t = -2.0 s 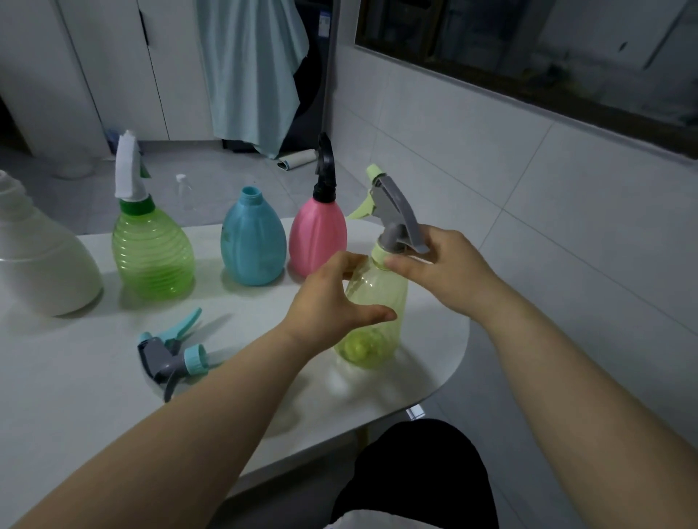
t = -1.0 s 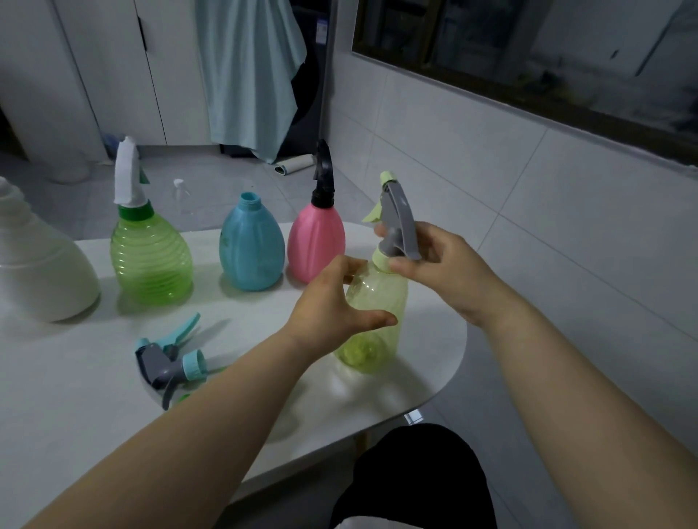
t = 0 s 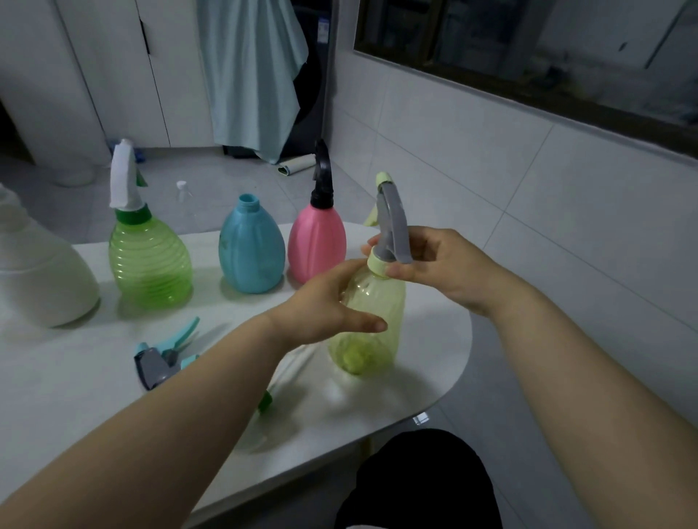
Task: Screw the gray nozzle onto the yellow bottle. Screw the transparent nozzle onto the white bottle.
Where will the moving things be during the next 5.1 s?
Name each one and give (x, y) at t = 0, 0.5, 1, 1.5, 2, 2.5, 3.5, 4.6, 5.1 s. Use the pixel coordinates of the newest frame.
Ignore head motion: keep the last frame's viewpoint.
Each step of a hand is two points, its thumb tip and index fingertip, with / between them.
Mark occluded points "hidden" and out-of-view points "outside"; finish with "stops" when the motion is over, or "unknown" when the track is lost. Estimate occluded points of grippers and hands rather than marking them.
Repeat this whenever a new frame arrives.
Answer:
translucent yellow bottle: (369, 320) (371, 316) (367, 318) (367, 314) (390, 236) (369, 238) (330, 219) stops
gray nozzle with yellow trigger: (390, 221) (394, 221) (390, 220) (392, 214) (428, 151) (393, 157) stops
transparent nozzle with green trigger: (257, 423) (257, 423) (257, 423) (257, 423) (257, 423) (257, 423) (257, 423) (282, 229) (277, 203)
left hand: (386, 324)/(385, 260) (397, 317)/(373, 255) (384, 327)/(377, 262) (385, 331)/(368, 258) (126, 360)/(134, 340) (122, 368)/(129, 353) (106, 369)/(120, 355) outside (32, 219)/outside
right hand: (375, 271)/(370, 243) (367, 259)/(375, 235) (370, 266)/(366, 246) (371, 255)/(373, 239) (404, 178)/(407, 165) (374, 190)/(380, 174) (282, 359)/(260, 328) (235, 275)/(224, 224) (217, 214)/(200, 198)

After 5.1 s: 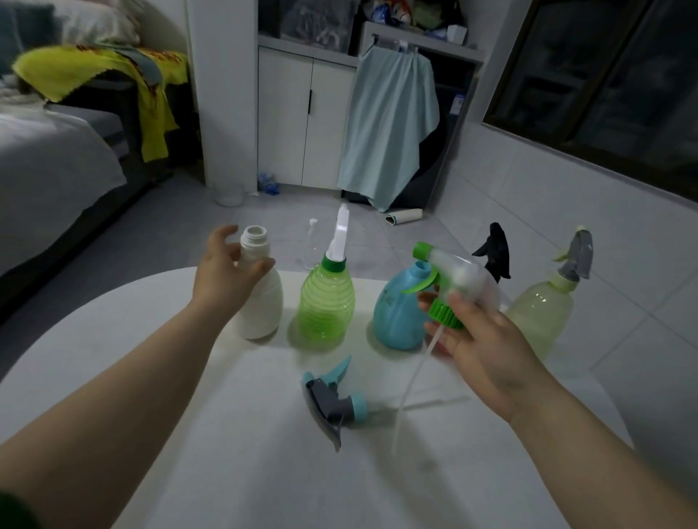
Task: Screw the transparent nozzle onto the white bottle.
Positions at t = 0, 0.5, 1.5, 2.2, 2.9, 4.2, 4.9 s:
white bottle: (258, 292) (252, 382) (252, 386) (254, 390) (253, 390) (254, 393) (268, 385)
transparent nozzle with green trigger: (458, 280) (456, 230) (321, 213) (264, 268) (258, 267) (276, 271) (286, 269)
left hand: (271, 256)/(235, 226) (266, 356)/(244, 328) (258, 401)/(233, 355) (261, 401)/(233, 355) (263, 401)/(233, 359) (265, 398)/(246, 336) (281, 385)/(254, 335)
right hand: (450, 297)/(429, 278) (447, 265)/(438, 245) (285, 262)/(289, 236) (223, 329)/(239, 285) (221, 330)/(230, 262) (232, 337)/(243, 301) (244, 331)/(252, 299)

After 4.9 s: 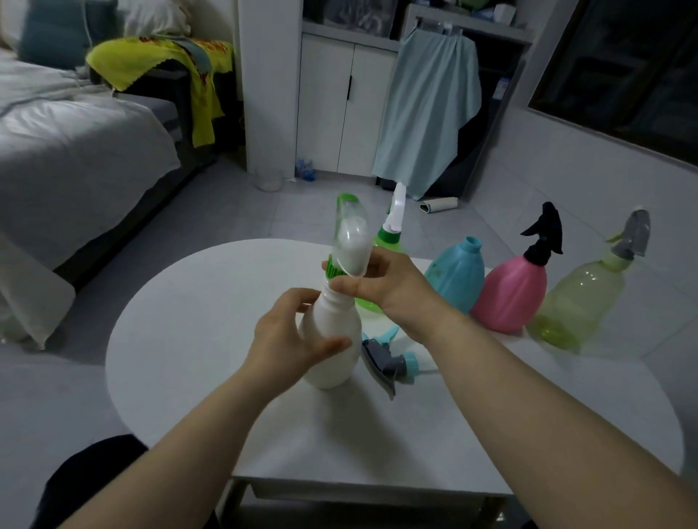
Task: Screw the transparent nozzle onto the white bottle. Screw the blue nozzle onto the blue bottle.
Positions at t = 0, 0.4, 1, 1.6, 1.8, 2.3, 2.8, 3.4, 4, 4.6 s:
white bottle: (332, 337) (329, 342) (334, 340) (339, 340) (338, 339) (337, 335) (340, 336) (301, 276) (308, 262) (308, 262)
transparent nozzle with green trigger: (350, 236) (348, 241) (350, 240) (355, 242) (352, 242) (357, 237) (360, 239) (309, 188) (317, 180) (317, 180)
blue and dark gray nozzle: (385, 361) (385, 361) (385, 361) (385, 361) (385, 361) (385, 361) (385, 361) (385, 361) (383, 359) (520, 312)
left hand: (348, 334)/(325, 290) (344, 350)/(334, 297) (354, 344)/(329, 293) (353, 355)/(330, 299) (353, 356)/(339, 299) (354, 356)/(338, 297) (356, 355)/(338, 301) (313, 285)/(285, 247) (305, 275)/(263, 238) (408, 311)/(402, 284)
right hand: (325, 281)/(327, 258) (322, 288)/(324, 262) (328, 286)/(328, 263) (336, 286)/(335, 260) (337, 286)/(331, 257) (334, 276)/(340, 258) (340, 281)/(334, 255) (411, 378)/(392, 330) (412, 364)/(398, 344) (486, 322)/(504, 317)

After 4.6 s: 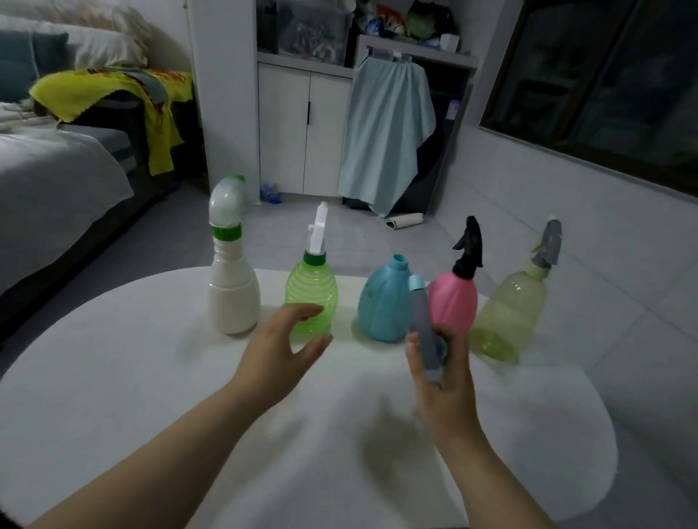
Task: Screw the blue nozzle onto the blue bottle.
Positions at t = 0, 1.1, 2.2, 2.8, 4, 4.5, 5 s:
blue bottle: (386, 301) (399, 305) (337, 387) stops
blue and dark gray nozzle: (426, 330) (545, 353) (448, 210) (322, 303) (341, 321) (361, 321) (317, 303)
left hand: (326, 336)/(320, 308) (412, 270)/(403, 260) (358, 391)/(338, 338) (358, 393)/(334, 341) stops
right hand: (399, 343)/(415, 336) (510, 361)/(516, 353) (426, 247)/(442, 228) (333, 343)/(329, 316) (345, 328)/(337, 317) (339, 272)/(317, 272) (315, 318)/(356, 328)

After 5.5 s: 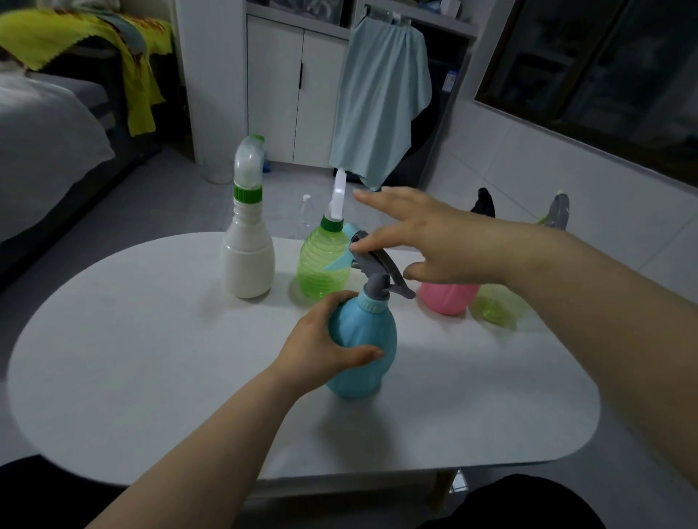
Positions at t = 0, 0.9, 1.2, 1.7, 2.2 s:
blue bottle: (362, 347) (364, 344) (367, 345) (368, 347) (412, 271)
blue and dark gray nozzle: (373, 265) (380, 263) (384, 264) (390, 264) (447, 200)
left hand: (380, 349)/(363, 299) (375, 365)/(372, 291) (381, 366)/(370, 295) (388, 365)/(363, 289) (314, 352)/(305, 322)
right hand: (400, 268)/(343, 242) (363, 309)/(361, 282) (359, 305)/(360, 280) (360, 303)/(367, 282) (419, 227)/(426, 212)

